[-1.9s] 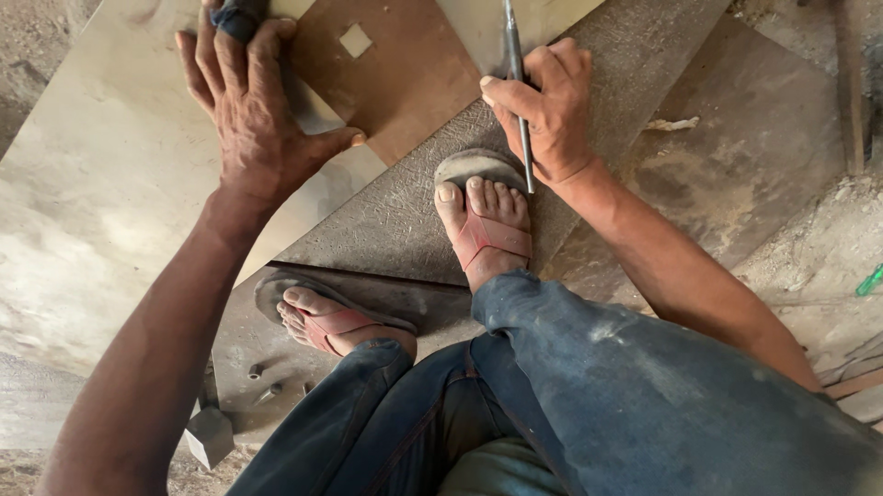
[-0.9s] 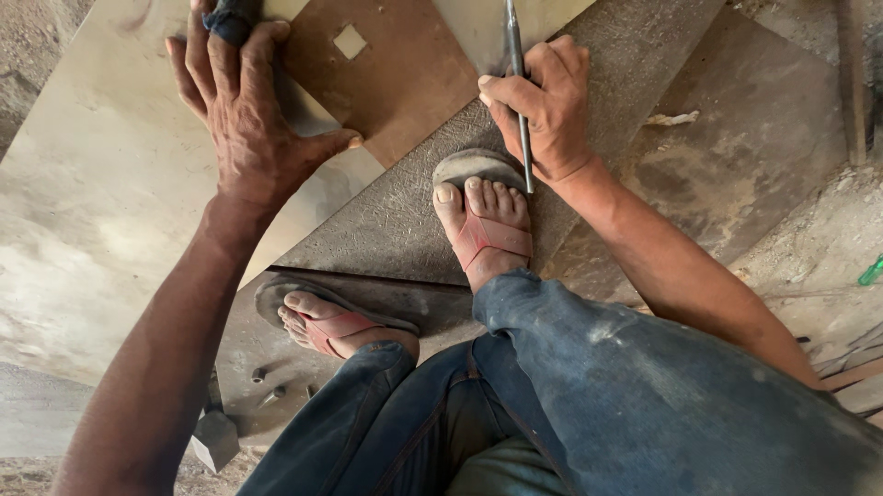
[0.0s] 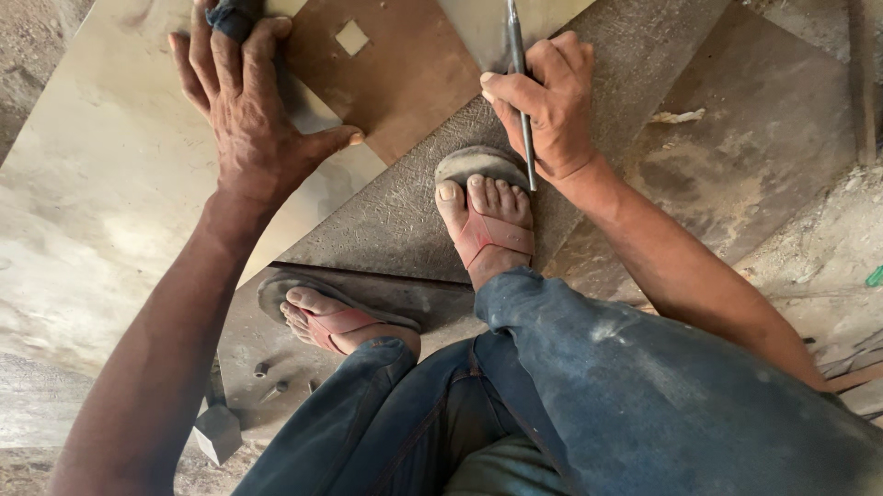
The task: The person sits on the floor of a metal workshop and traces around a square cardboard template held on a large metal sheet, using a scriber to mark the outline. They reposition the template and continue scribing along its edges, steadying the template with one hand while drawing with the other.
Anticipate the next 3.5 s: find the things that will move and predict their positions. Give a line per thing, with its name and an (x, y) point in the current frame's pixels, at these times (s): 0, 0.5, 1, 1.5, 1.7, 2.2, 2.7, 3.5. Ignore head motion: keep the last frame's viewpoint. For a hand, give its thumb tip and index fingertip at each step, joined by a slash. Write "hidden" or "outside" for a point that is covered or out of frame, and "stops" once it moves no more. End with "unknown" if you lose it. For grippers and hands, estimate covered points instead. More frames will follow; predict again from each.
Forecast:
brown square template with a small hole: (382, 66) (383, 65) (382, 62) (388, 56) (388, 56) (379, 43) (373, 29) (366, 30)
pointed steel scriber: (521, 91) (522, 91) (521, 88) (518, 86) (519, 85) (517, 82) (545, 59) outside
left hand: (366, 134)/(281, 24) (358, 139)/(281, 27) (351, 141)/(280, 27) (359, 127)/(293, 16) (334, 98)/(325, 10) (407, 104)/outside (405, 71)/outside (403, 59)/outside
right hand: (488, 96)/(485, 85) (485, 94)/(486, 89) (487, 93)/(485, 85) (484, 91)/(485, 84) (484, 91)/(485, 83) (484, 90)/(484, 82) (483, 49)/(483, 5) outside

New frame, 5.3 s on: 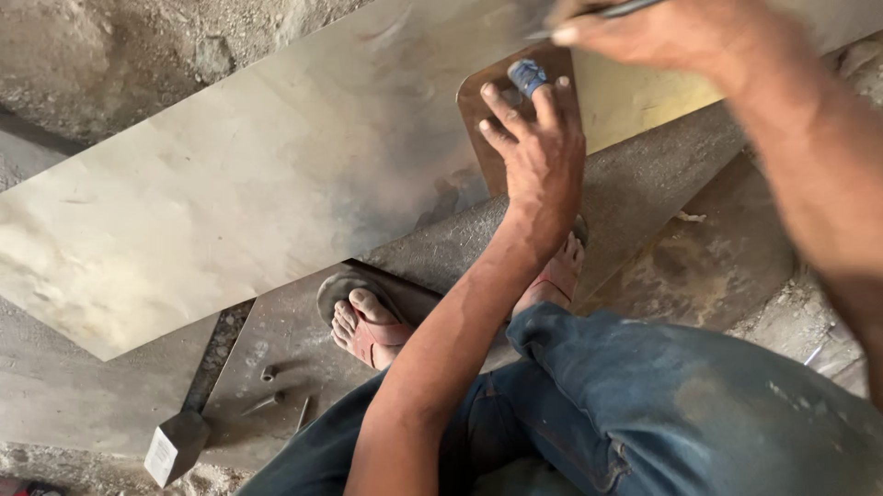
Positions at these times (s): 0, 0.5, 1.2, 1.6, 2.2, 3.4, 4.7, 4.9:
brown square template with a small hole: (521, 116) (524, 118) (522, 115) (529, 120) (537, 109) (526, 119) (398, 187) (398, 187)
pointed steel scriber: (607, 14) (527, 53) (668, 58) (575, 104) (506, 158) (679, 59) (550, 192) (554, 188)
large shiny metal sheet: (435, 113) (435, 113) (435, 113) (435, 113) (435, 113) (435, 113) (425, 144) (447, 142)
left hand: (555, 135)/(559, 73) (550, 139)/(553, 72) (553, 137)/(557, 76) (564, 152)/(557, 93) (591, 172)/(594, 124) (556, 130)/(549, 82) (293, 149)/(241, 120) (340, 160)/(284, 90)
right hand: (546, 39)/(558, 20) (485, 84)/(483, 82) (627, 72)/(628, 60) (534, 133)/(523, 115) (497, 90)/(501, 102) (656, 26)/outside (523, 198)/(534, 175) (531, 193)/(541, 168)

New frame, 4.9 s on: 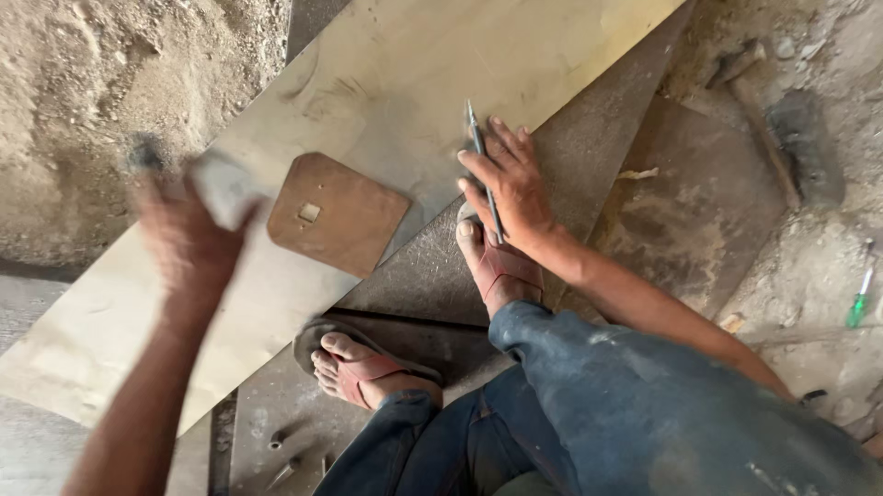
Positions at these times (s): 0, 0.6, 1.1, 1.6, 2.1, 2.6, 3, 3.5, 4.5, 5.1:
brown square template with a small hole: (338, 215) (356, 218) (375, 197) (379, 191) stops
pointed steel scriber: (484, 171) (495, 214) (481, 205) stops
large shiny metal sheet: (368, 160) (342, 181) stops
left hand: (269, 206)/(191, 155) (345, 280)/(298, 185) (347, 259)/(314, 171) (349, 250)/(320, 171) (352, 247)/(319, 173) (350, 245)/(317, 174) stops
right hand: (463, 183)/(463, 156) (467, 222)/(471, 202) (456, 213)/(456, 198) (454, 213)/(455, 204) stops

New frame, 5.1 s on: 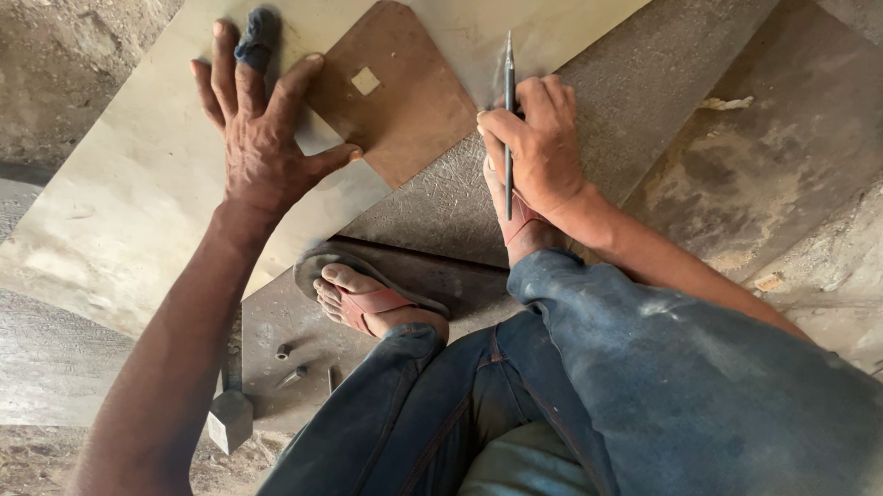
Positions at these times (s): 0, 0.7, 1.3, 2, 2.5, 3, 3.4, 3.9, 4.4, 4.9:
brown square template with a small hole: (392, 95) (393, 94) (392, 93) (391, 93) (391, 84) (391, 87) (400, 83) (398, 84) (393, 76) (390, 78)
pointed steel scriber: (509, 125) (511, 125) (510, 124) (512, 124) (515, 117) outside (347, 6) (345, 1) outside outside
left hand: (350, 159)/(315, 67) (353, 163)/(321, 71) (352, 162)/(320, 69) (374, 153)/(399, 47) (424, 108)/(417, 21) (430, 88)/(412, 17) (441, 72)/(416, 20) (442, 77)/(410, 14) (435, 73)/(416, 6) (432, 71)/(411, 3)
right hand: (479, 129)/(484, 123) (482, 131)/(485, 125) (480, 131)/(484, 126) (481, 130)/(488, 124) (485, 125)/(489, 115) outside (312, 58)/(311, 64) (309, 46)/(316, 46) unknown

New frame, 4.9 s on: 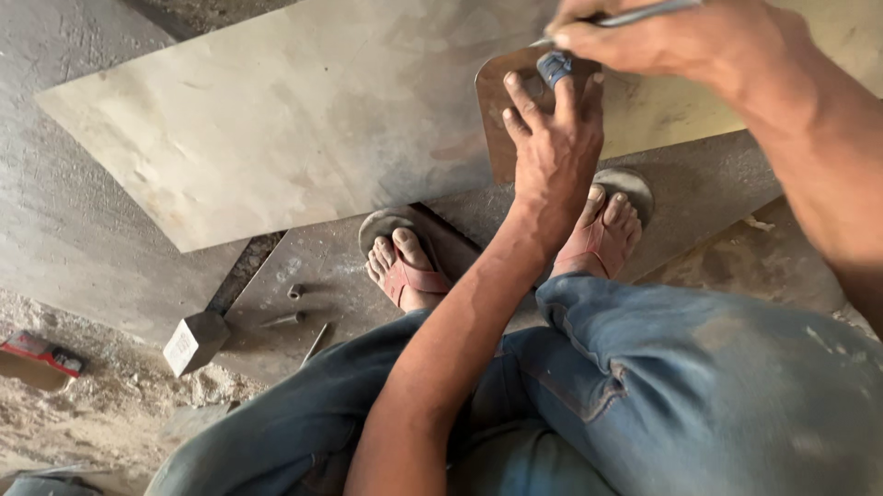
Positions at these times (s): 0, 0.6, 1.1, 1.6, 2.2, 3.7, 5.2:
pointed steel scriber: (617, 21) (649, 81) (677, 78) (709, 129) (514, 146) (490, 72) (627, 6)
left hand: (572, 120)/(588, 67) (569, 126)/(585, 72) (565, 133)/(587, 75) (571, 128)/(587, 71) (584, 142)/(595, 100) (579, 139)/(591, 82) (570, 128)/(585, 75)
right hand: (561, 46)/(559, 39) (620, 64)/(612, 51) (638, 68)/(633, 58) (652, 104)/(647, 91) (507, 182)/(495, 167) (489, 109)/(486, 101) (614, 18)/(615, 16)

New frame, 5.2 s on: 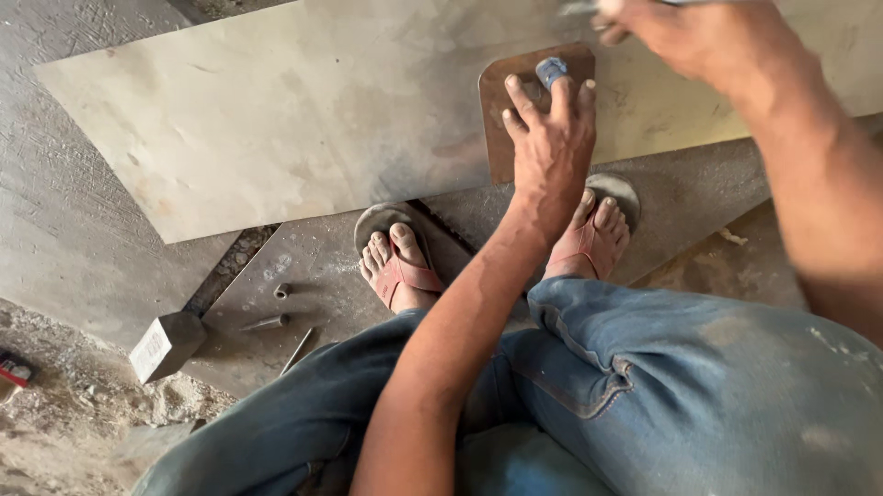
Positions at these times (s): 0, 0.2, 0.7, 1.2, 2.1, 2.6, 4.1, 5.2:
brown square template with a small hole: (537, 113) (531, 117) (413, 111) (387, 108) (506, 42) (473, 115) (473, 115) (510, 109)
pointed steel scriber: (628, 4) (689, 108) (685, 207) (669, 197) (655, 173) (581, 185) (577, 185) (590, 178)
large shiny metal sheet: (494, 74) (494, 74) (494, 74) (491, 91) (545, 77) (543, 83) (508, 99) (519, 84)
left hand: (566, 130)/(582, 78) (562, 135)/(572, 81) (389, 125)/(356, 19) (349, 70)/(309, 15) (472, 110)/outside (415, 127)/(422, 12) outside (465, 181)/(467, 65)
right hand: (616, 13)/(615, 14) (665, 72)/(658, 68) (689, 176)/(692, 172) (652, 160)/(681, 161) (628, 149)/(651, 141) (556, 180)/(570, 166) (561, 177)/(570, 169) (560, 178)/(575, 157)

